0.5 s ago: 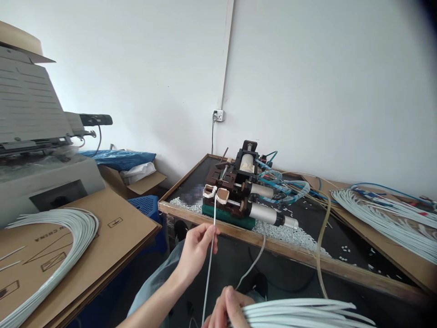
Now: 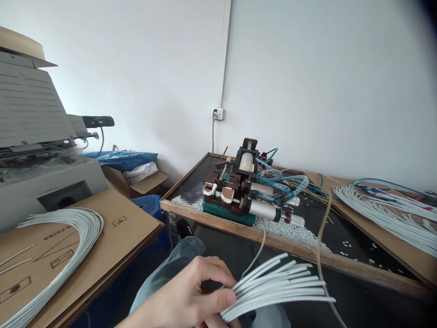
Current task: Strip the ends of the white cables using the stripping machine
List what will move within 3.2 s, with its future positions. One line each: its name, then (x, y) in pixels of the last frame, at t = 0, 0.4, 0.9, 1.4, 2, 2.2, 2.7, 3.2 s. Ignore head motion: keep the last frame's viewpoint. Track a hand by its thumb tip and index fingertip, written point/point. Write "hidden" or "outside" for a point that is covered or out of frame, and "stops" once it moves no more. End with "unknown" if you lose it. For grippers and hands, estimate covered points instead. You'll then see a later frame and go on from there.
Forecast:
bundle of white cables: (266, 290) (278, 299) (290, 309) (292, 302) (289, 304) (290, 303) (255, 282) (280, 311)
single white cable: hidden (223, 253) (218, 249) (213, 242) (213, 242) (210, 244) hidden hidden
single white cable: hidden hidden hidden hidden hidden hidden (240, 266) (223, 260)
left hand: (240, 289)/(245, 301) (228, 252)/(232, 270) (227, 217)/(226, 234) (220, 209)/(220, 221) (219, 208)/(220, 215) (216, 210)/(218, 217) (235, 260)/(242, 274) (227, 238)/(228, 254)

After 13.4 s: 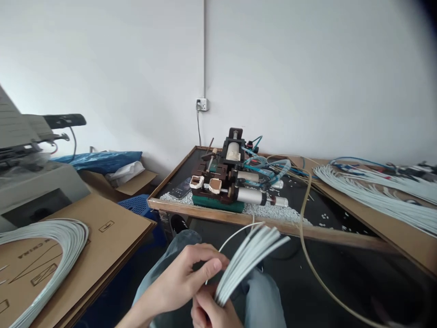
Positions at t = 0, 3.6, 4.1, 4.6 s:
bundle of white cables: (242, 262) hidden hidden (294, 304)
single white cable: hidden (234, 271) (204, 260) (206, 242)
left hand: (223, 261)/(229, 274) (224, 262)/(228, 283) (205, 259)/(211, 280) (207, 204)/(210, 213)

